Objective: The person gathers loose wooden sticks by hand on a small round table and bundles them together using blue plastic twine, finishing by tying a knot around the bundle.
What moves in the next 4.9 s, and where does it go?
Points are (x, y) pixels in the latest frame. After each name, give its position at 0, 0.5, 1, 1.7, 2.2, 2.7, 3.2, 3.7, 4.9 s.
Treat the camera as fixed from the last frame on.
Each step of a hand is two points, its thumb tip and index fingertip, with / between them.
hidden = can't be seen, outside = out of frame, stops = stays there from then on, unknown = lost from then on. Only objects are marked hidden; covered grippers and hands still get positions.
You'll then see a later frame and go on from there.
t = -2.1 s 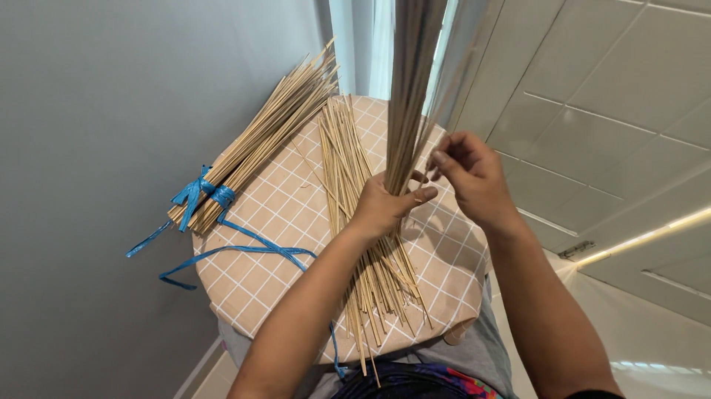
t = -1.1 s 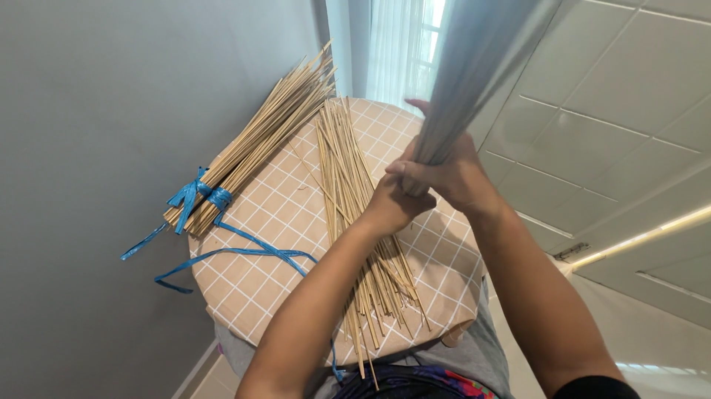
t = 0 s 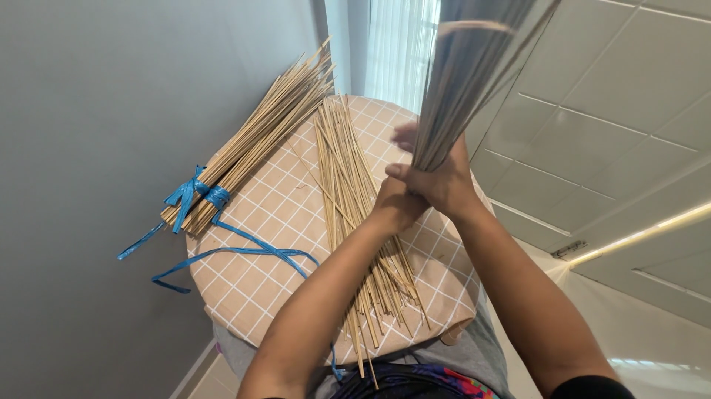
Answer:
gathered bunch of wooden sticks: (447, 111) (458, 103) (459, 100) (463, 101) (486, 84) (466, 96) (437, 123) (432, 125) (392, 185)
left hand: (449, 192)/(437, 182) (444, 190)/(429, 182) (447, 193)/(433, 187) (449, 198)/(441, 192) (434, 218)/(433, 213) (407, 235)/(411, 223) (421, 239)/(421, 235) (428, 246)/(427, 246) (148, 293)/(172, 282)
right hand: (382, 167)/(408, 134) (394, 155)/(411, 137) (397, 149)/(404, 130) (413, 137)/(419, 138) (416, 132)/(427, 131) (395, 149)/(408, 146) (367, 222)/(364, 191) (378, 221)/(385, 189) (488, 251)/(484, 238)

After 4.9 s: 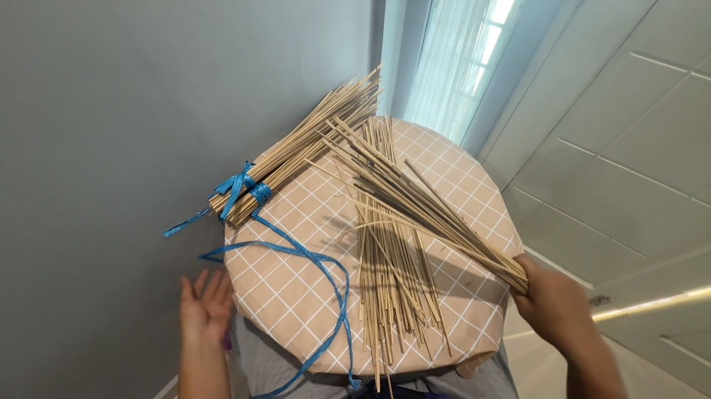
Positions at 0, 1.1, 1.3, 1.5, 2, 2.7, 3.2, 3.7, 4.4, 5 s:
gathered bunch of wooden sticks: (428, 211) (411, 210) (400, 215) (383, 213) (380, 223) (371, 226) (358, 230) (346, 268) (327, 275) (304, 257)
length of blue plastic twine: (322, 257) (319, 265) (320, 243) (318, 256) (307, 256) (335, 296) (334, 291) (330, 320) (357, 244) (355, 254)
left hand: (181, 279)/(202, 272) (158, 317)/(150, 312) (421, 289)/(413, 277) (452, 285)/(436, 277) (423, 242)/(417, 243) (410, 226)/(409, 229) (411, 270)/(417, 232) (381, 271)/(404, 272) (366, 263)/(404, 227) (347, 258)/(357, 233)
right hand: (520, 291)/(516, 278) (503, 272)/(498, 258) (479, 247)/(474, 238) (461, 236)/(460, 229) (453, 224)/(458, 226) (496, 246)/(498, 221) (515, 226)/(500, 234) (559, 215)/(492, 178) (467, 234)/(450, 226) (473, 228)/(498, 206)

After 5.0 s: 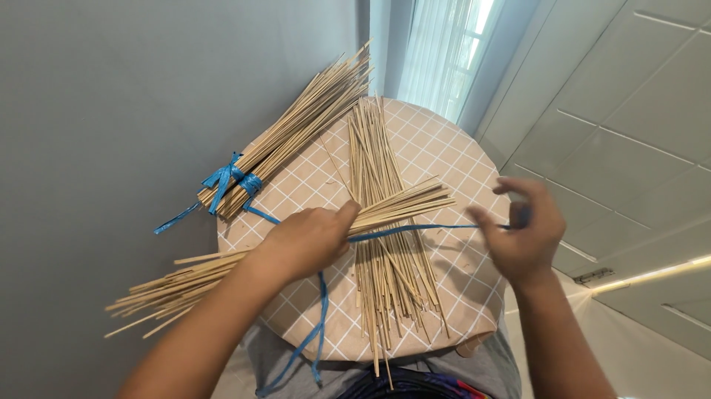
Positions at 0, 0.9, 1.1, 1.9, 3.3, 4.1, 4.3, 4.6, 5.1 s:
gathered bunch of wooden sticks: (294, 246) (280, 224) (291, 180) (323, 150) (293, 121) (317, 122) (310, 118) (306, 122) (322, 133)
length of blue plastic twine: (350, 239) (323, 285) (410, 204) (403, 212) (325, 244) (324, 246) (323, 246) (324, 242) (316, 257)
left hand: (339, 245)/(348, 219) (354, 226)/(371, 209) (413, 256)/(406, 234) (370, 166)/(371, 140) (325, 154)/(326, 148) (345, 147)/(342, 143) (339, 139)/(339, 135) (337, 140)/(334, 130) (371, 128)/(373, 120)
right hand: (466, 208)/(492, 184) (428, 227)/(434, 219) (425, 239)/(437, 225) (388, 252)/(412, 258) (420, 261)/(413, 256) (420, 266)/(411, 260) (419, 266)/(410, 261) (419, 263)/(410, 260) (361, 251)/(379, 191)

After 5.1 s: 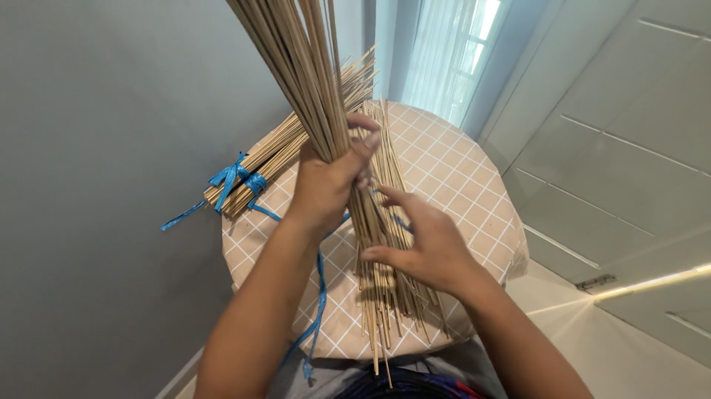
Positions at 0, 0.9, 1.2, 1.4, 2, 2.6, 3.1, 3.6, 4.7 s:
gathered bunch of wooden sticks: (329, 139) (329, 148) (319, 165) (317, 166) (301, 164) (282, 167) (297, 152) (293, 159) (235, 192)
length of blue plastic twine: (320, 260) (319, 280) (368, 184) (371, 190) (354, 203) (349, 209) (349, 208) (383, 195) (381, 195)
left hand: (377, 135)/(379, 127) (379, 171)/(380, 155) (353, 199)/(358, 192) (357, 202)/(358, 195) (349, 188)/(351, 184) (344, 189)/(345, 175) (349, 186)/(352, 179) (364, 199)/(373, 181) (361, 237)/(370, 198)
right hand: (364, 256)/(384, 196) (349, 252)/(361, 224) (420, 191)/(408, 193) (418, 200)/(410, 201) (406, 208)/(403, 208) (401, 215)/(400, 217) (397, 218)/(396, 220) (344, 278)/(362, 243) (380, 258)/(397, 254)

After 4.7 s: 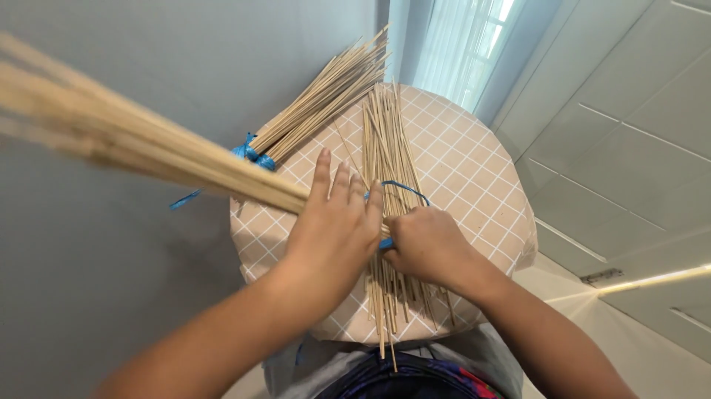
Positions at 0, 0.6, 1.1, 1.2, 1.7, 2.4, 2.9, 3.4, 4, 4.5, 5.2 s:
gathered bunch of wooden sticks: (239, 177) (226, 207) (252, 220) (241, 218) (246, 219) (177, 244) (216, 251) (265, 242) (252, 256) (258, 248) (270, 230)
length of blue plastic twine: (389, 184) (371, 192) (370, 185) (370, 182) (370, 189) (354, 204) (372, 199) (354, 205) (351, 204) (344, 206) (385, 192)
left hand: (369, 227)/(379, 187) (334, 221)/(337, 219) (347, 219)/(350, 222) (343, 217)/(347, 221) (334, 210)/(339, 210) (258, 219)/(271, 197) (298, 236)/(306, 223) (343, 240)/(352, 231) (321, 247)/(330, 233) (334, 257)/(334, 236) (410, 252)/(370, 218)
right hand: (386, 249)/(403, 245) (457, 191)/(444, 192) (499, 156)/(470, 149) (509, 163)/(466, 161) (485, 181)/(480, 179) (567, 165)/(564, 171) (502, 229)/(499, 199) (456, 152)/(430, 170) (412, 198)/(406, 183) (430, 156)/(429, 147) (386, 175)/(379, 162)

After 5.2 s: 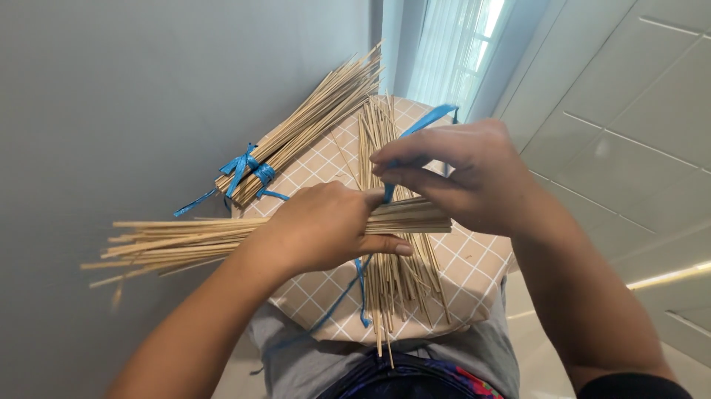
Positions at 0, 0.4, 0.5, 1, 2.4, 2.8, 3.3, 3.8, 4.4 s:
gathered bunch of wooden sticks: (278, 234) (259, 243) (259, 243) (271, 223) (244, 242) (259, 255) (254, 265) (246, 271) (254, 268)
length of blue plastic twine: (388, 195) (372, 197) (382, 181) (341, 166) (400, 224) (432, 207) (446, 226) (461, 230) (410, 192)
left hand: (412, 252)/(373, 222) (399, 245)/(373, 164) (403, 248)/(377, 168) (386, 219)/(369, 196) (357, 189)/(334, 197) (400, 276)/(387, 242) (395, 280)/(381, 246) (398, 266)/(371, 233) (398, 244)/(375, 179)
right hand: (389, 178)/(382, 166) (413, 183)/(376, 179) (399, 190)/(374, 190) (437, 204)/(438, 202) (452, 272)/(440, 247) (447, 178)/(437, 171) (486, 184)/(472, 183) (478, 236)/(442, 190) (416, 232)/(403, 227)

